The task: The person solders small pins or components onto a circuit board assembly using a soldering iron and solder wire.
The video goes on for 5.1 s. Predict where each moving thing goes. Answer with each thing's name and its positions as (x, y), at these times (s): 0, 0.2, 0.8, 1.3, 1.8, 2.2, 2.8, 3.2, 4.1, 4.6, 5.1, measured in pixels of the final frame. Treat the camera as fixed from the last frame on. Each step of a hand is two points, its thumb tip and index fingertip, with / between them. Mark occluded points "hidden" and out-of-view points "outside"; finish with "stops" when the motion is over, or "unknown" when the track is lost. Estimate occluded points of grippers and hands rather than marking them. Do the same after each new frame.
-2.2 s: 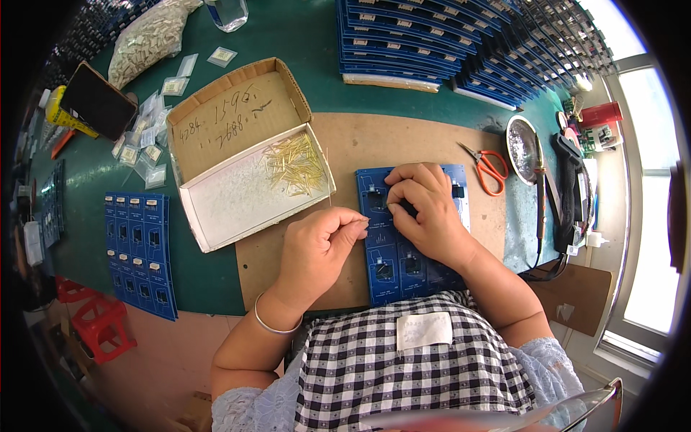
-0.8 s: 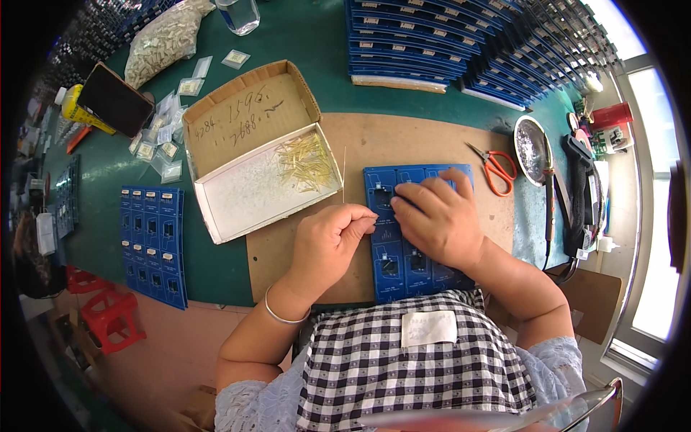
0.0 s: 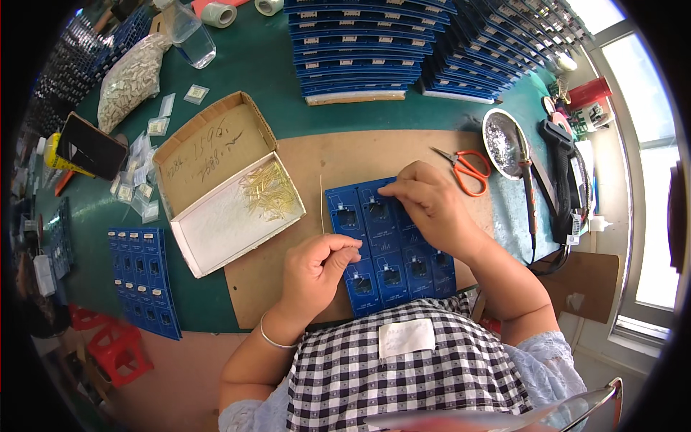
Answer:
thin solder wire: (322, 214) (324, 215) (330, 217) (352, 227) (336, 216) (332, 216) (335, 215) (336, 217) (348, 226) (355, 232) hidden
left hand: (351, 246)/(356, 243) (355, 249)/(357, 245) (358, 248)/(361, 245) (367, 260)/(371, 266) (359, 254)/(362, 260) (348, 249)/(355, 249) (358, 255)/(362, 255) (361, 255)/(365, 255) (370, 245)/(377, 245) (376, 255)/(383, 260) (402, 291)/(399, 294)
right hand: (402, 195)/(389, 193) (391, 197)/(375, 186) (388, 203)/(367, 188) (385, 246)/(374, 229) (410, 195)/(402, 194) (400, 214)/(385, 199) (392, 215)/(369, 199) (389, 217)/(369, 201) (401, 219)/(391, 204) (397, 248)/(388, 210) (396, 287)/(401, 279)

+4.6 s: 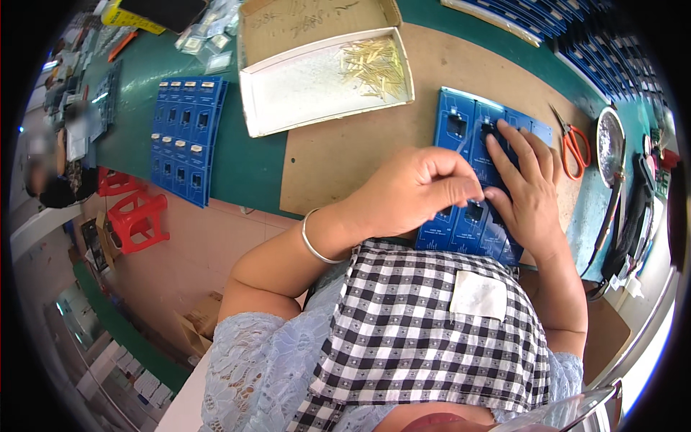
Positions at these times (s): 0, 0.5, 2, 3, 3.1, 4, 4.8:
thin solder wire: (460, 145) hidden (454, 117) (453, 117) (455, 120) (461, 129) (467, 131)
left hand: (475, 180)/(476, 189) (486, 233)/(478, 235) (462, 168)/(472, 165) (463, 171)/(473, 147) (466, 174)/(476, 150) (468, 185)/(477, 170) (471, 189)/(473, 179)
right hand: (488, 186)/(494, 141) (480, 226)/(488, 219) (518, 159)/(522, 154) (519, 170)/(517, 155) (515, 173)/(517, 153) (500, 187)/(514, 154) (543, 157)/(536, 157)

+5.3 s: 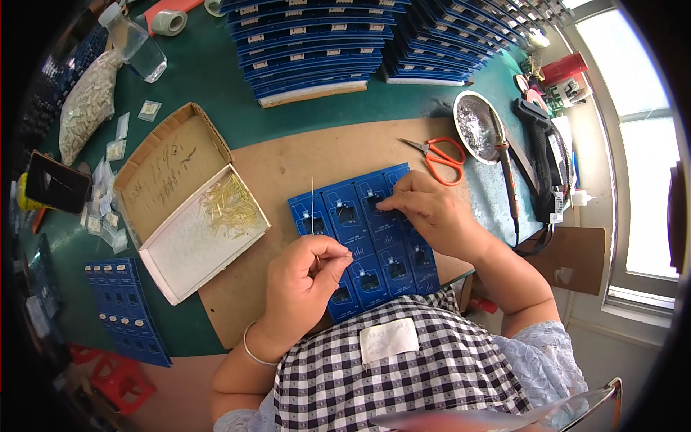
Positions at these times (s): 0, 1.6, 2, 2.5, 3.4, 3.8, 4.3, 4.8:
left hand: (347, 258)/(340, 252) (345, 256)/(341, 246) (352, 264)/(344, 234) (324, 244)/(321, 231) (338, 226)/(332, 210) (341, 218)/(333, 211) (346, 219)/(337, 214) (388, 254)/(389, 240)
right hand: (403, 211)/(386, 202) (393, 239)/(388, 212) (357, 268)/(351, 263) (383, 189)/(382, 186) (399, 189)/(388, 177) (401, 187)/(390, 167) (397, 203)/(388, 183) (395, 249)/(396, 263)

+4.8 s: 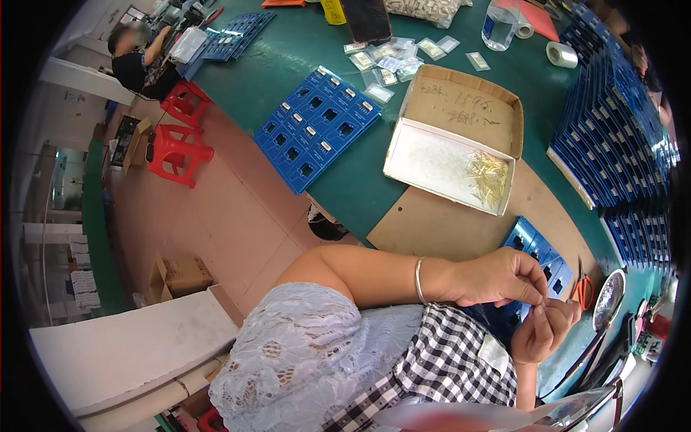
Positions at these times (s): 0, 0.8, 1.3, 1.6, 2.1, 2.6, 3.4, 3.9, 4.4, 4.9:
thin solder wire: hidden hidden (482, 148) (477, 150) (478, 156) (483, 154) (483, 154) (485, 151) (513, 197) (513, 221)
left hand: (539, 302)/(542, 297) (472, 169)/(477, 155) (467, 168)/(469, 164) (463, 165)/(467, 160) (463, 169)/(472, 165) (468, 171)/(475, 165) (471, 168)/(478, 163) (473, 163)/(480, 156) (506, 227)/(515, 218) (502, 251)/(513, 246)
right hand: (537, 305)/(537, 311) (569, 302)/(567, 301) (546, 278)/(548, 275) (547, 272)/(547, 270) (548, 281)/(551, 274) (551, 277)/(554, 272) (544, 284)/(547, 274) (538, 290)/(548, 272) (532, 290)/(548, 273) (535, 280)/(543, 260)

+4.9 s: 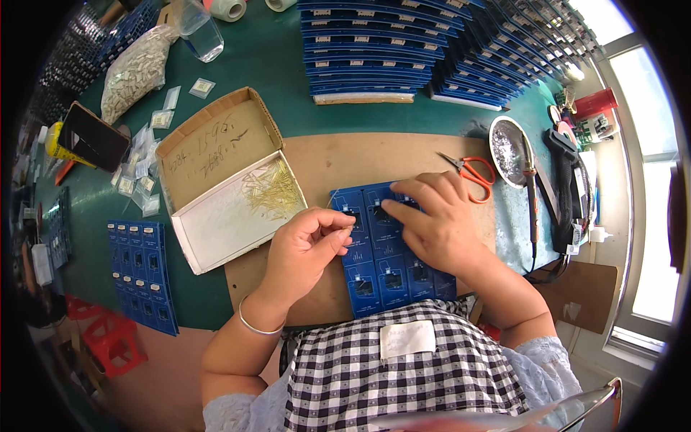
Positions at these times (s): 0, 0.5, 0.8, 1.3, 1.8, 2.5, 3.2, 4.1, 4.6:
thin solder wire: (330, 201) (325, 202) (329, 201) (335, 200) (333, 201) (335, 202) (340, 205) (367, 208) (332, 199)
small gold pin: hidden hidden hidden hidden hidden hidden hidden (373, 236) (432, 204)
left hand: (345, 235)/(351, 220) (342, 236)/(346, 220) (348, 239)/(351, 218) (353, 242)/(354, 216) (348, 238)/(349, 236) (353, 243)/(348, 237) (358, 248)/(349, 241) (364, 237)/(364, 233) (359, 236)/(357, 231)
right hand: (408, 220)/(396, 200) (406, 221)/(388, 202) (409, 220)/(392, 206) (367, 239)/(366, 233) (401, 201)/(402, 198) (393, 212)/(391, 201) (370, 246)/(369, 239) (381, 239)/(384, 235) (435, 207)/(438, 204)

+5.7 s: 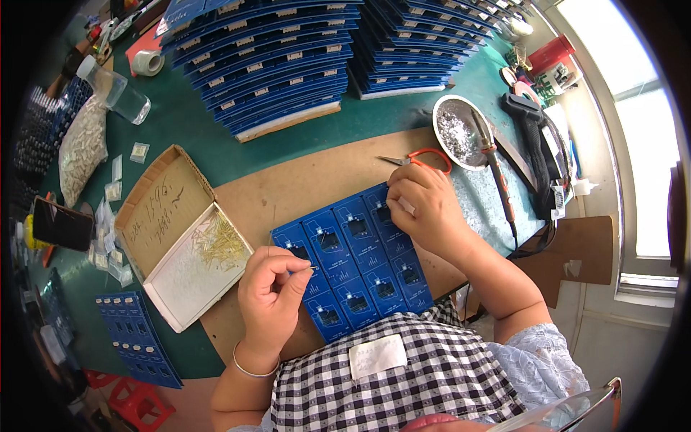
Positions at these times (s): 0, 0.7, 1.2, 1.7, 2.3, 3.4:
thin solder wire: (271, 235) (275, 237) (276, 237) (278, 237) (274, 237) (298, 235)
small gold pins (pinch): (315, 268) (317, 272) (319, 272) (320, 272) (318, 273) (333, 273)
right hand: (397, 205)/(397, 200) (399, 229)/(395, 202) (394, 229)/(392, 199) (395, 235)/(392, 199) (402, 194)/(400, 183) (405, 197)/(404, 194)

